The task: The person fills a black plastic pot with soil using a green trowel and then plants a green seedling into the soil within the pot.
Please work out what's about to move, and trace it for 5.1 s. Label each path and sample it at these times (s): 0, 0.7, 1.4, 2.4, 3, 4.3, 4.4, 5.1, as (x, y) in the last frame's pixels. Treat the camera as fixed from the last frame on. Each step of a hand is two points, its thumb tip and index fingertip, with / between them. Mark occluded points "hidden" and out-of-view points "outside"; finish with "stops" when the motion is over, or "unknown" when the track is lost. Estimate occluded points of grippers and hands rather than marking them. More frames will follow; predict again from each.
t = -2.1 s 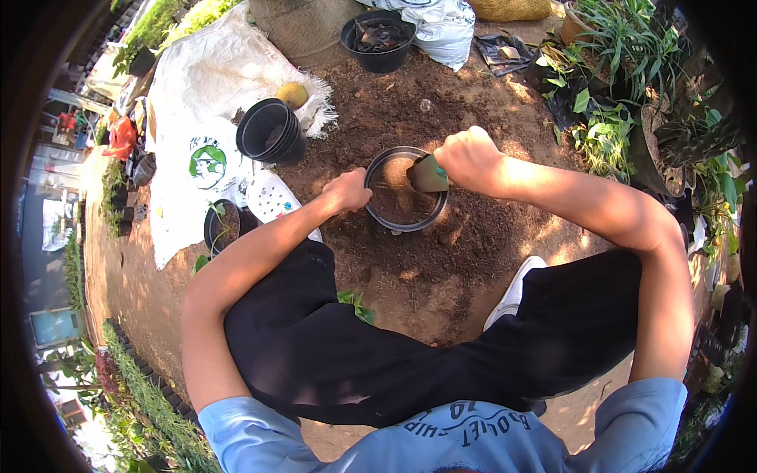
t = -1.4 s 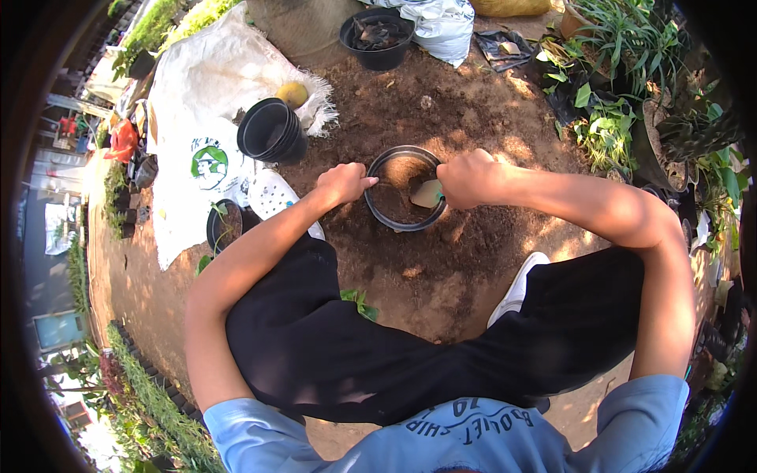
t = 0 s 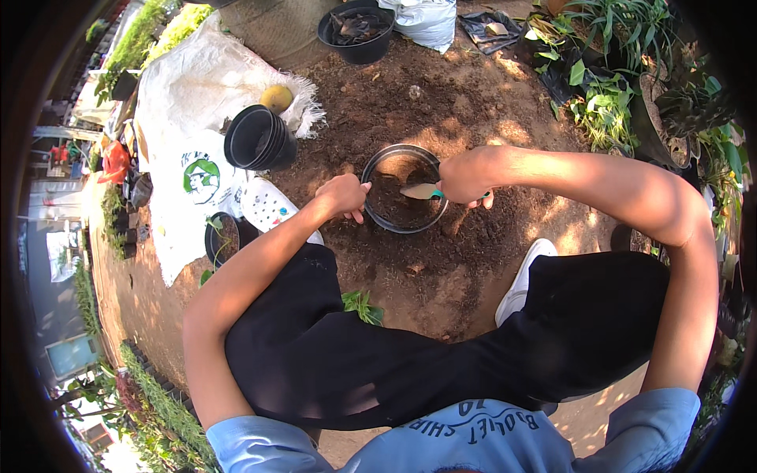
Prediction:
green garden trowel: (433, 193) (433, 208) (437, 194) (429, 191) (429, 162) (410, 183) (418, 188) (415, 190)
left hand: (369, 185)/(356, 210) (367, 184)/(351, 209) (370, 190)/(350, 208) (377, 186)/(358, 188) stops
right hand: (438, 188)/(466, 202) (463, 210)/(468, 212) (463, 192)/(465, 184) (451, 190)/(464, 182) (449, 158)/(455, 157) (436, 193)/(443, 190) (452, 188)/(452, 182) (444, 183)/(444, 179)

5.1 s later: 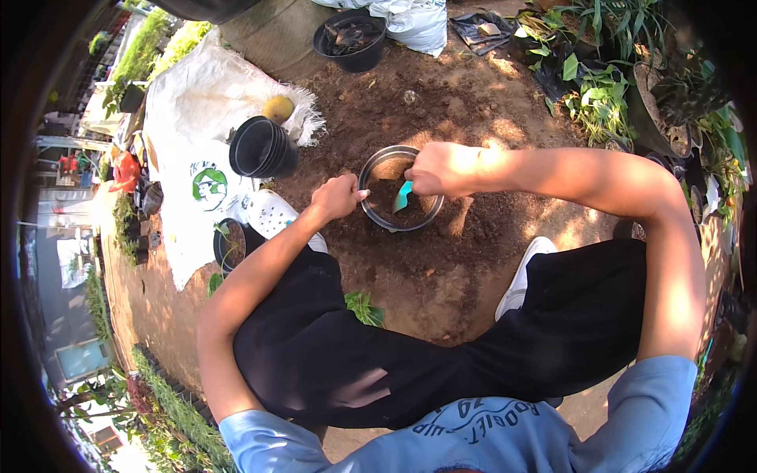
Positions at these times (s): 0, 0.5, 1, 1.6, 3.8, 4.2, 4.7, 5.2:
green garden trowel: (405, 193) (400, 173) (418, 181) (391, 164) (483, 137) (467, 173) (486, 158) (495, 140)
green broad-leaf seedling: hidden hidden hidden hidden (311, 348) (200, 409) (328, 118) (368, 180)
left hand: (366, 195)/(350, 196) (364, 194)/(348, 195) (365, 191)/(350, 193) (366, 192)/(352, 192) (334, 352)/(329, 353) (225, 378)/(219, 378) (356, 158)/(349, 141) (383, 186)/(379, 171)
right hand: (433, 185)/(433, 181) (440, 163)/(429, 159) (438, 168)/(439, 167) (404, 165)/(403, 149) (498, 137)/(497, 134) (494, 165)/(491, 161) (497, 162)/(500, 164) (500, 158)/(504, 153)

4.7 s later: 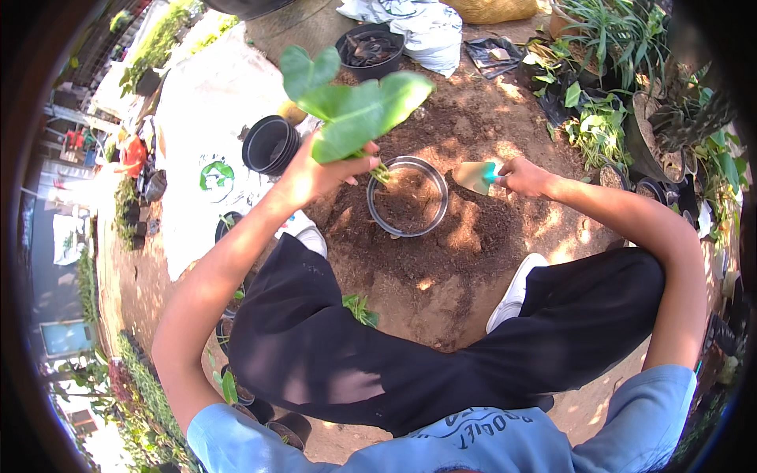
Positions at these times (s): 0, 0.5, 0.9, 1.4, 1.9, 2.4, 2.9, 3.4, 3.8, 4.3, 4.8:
green garden trowel: (487, 176) (497, 161) (489, 198) (455, 224) (476, 216) (518, 219) (437, 228) (470, 242) (461, 282) (443, 249) (452, 244)
green broad-leaf seedling: (352, 122) (377, 187) (393, 175) (398, 169) (396, 168) (399, 167) (403, 169) (404, 169) (406, 166) (403, 168) (407, 174)
left hand: (374, 161)/(369, 145) (390, 194)/(387, 179) (398, 184)/(395, 173) (411, 171)/(411, 160) (405, 179)/(408, 160) (402, 170)/(407, 160) (411, 172)/(416, 162) (409, 171)/(414, 164) (410, 177)/(408, 169) (405, 190)/(406, 196) (410, 193)/(413, 200)
right hand: (497, 181)/(500, 183) (500, 179)/(504, 174) (492, 216)/(497, 209) (453, 235)/(454, 231) (481, 223)/(479, 217) (528, 227)/(523, 218) (450, 228)/(458, 241) (499, 242)/(500, 240) (480, 275)/(477, 274) (455, 248)/(451, 240) (465, 246)/(457, 236)

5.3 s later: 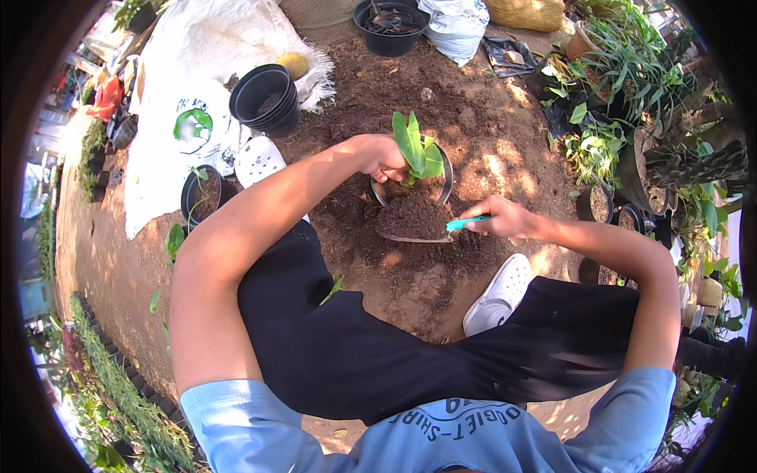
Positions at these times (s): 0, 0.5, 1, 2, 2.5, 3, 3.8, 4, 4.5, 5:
green garden trowel: (448, 226) (448, 202) (444, 175) (429, 181) (435, 179) (439, 176) (442, 162) (434, 172) (448, 165) (506, 155)
green broad-leaf seedling: (416, 151) (405, 153) (393, 152) (399, 152) (401, 152) (410, 152) (404, 151) (403, 152) (417, 170) (417, 196)
left hand: (413, 169)/(412, 174) (411, 164)/(407, 172) (398, 165)/(401, 167) (405, 163)/(404, 165) (408, 163)/(408, 165) (411, 167)/(412, 167) (410, 164)/(411, 163) (409, 167)/(413, 162) (419, 183)/(429, 170) (402, 207)/(414, 197)
right hand: (467, 229)/(460, 226) (480, 204)/(470, 202) (472, 177)/(465, 169) (462, 184)/(465, 178) (474, 174)/(475, 172) (473, 169)/(473, 163) (464, 143)/(464, 141) (459, 151)/(455, 147) (473, 159)/(470, 151) (529, 156)/(528, 153)

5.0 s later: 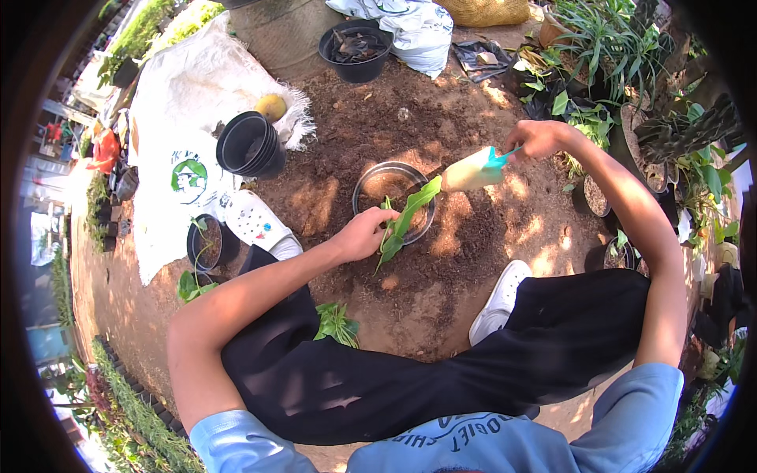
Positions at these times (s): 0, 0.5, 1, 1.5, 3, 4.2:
green garden trowel: (488, 164) (427, 108) (386, 120) (402, 146) (430, 174) (461, 166)
green broad-leaf seedling: (403, 220) (402, 214) (399, 225) (411, 219) (412, 219) (410, 205)
left hand: (389, 233)/(400, 221) (387, 228)/(406, 223) (394, 209)/(401, 234) (419, 228)/(406, 228) (424, 232)/(412, 229) (406, 206)/(405, 215)
right hand: (512, 161)/(511, 158) (448, 121)/(447, 113) (401, 125)/(397, 119) (415, 154)/(411, 153) (449, 170)/(461, 171) (485, 173)/(481, 169)

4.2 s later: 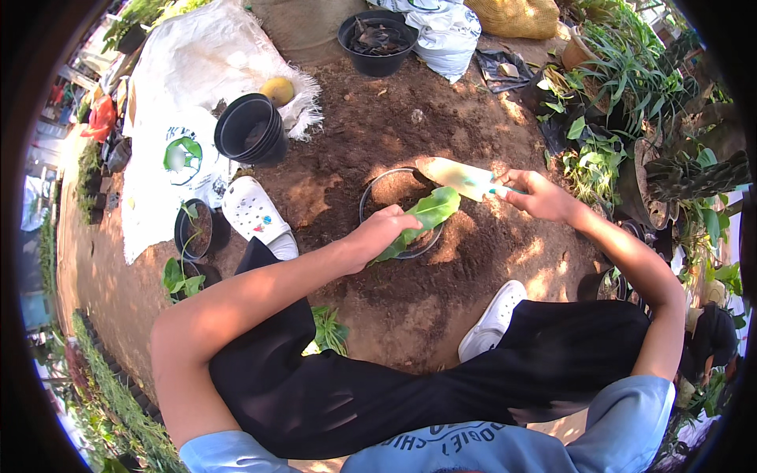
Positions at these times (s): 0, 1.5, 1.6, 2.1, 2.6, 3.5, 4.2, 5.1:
green garden trowel: (478, 183) (428, 203) (429, 206) (427, 204) (430, 210) (428, 198) (423, 197) (417, 198)
left hand: (418, 221)/(414, 228) (422, 250)/(415, 231) (421, 252)/(414, 234) (421, 258)/(413, 240) (429, 252)/(420, 233) (430, 247)/(421, 229) (434, 250)/(425, 226) (435, 244)/(425, 220)
right hand: (502, 195)/(497, 189) (461, 225)/(451, 210) (456, 225)/(447, 212) (460, 219)/(462, 212) (453, 229)/(450, 215) (457, 216)/(451, 204) (466, 211)/(450, 201) (454, 215)/(449, 200)

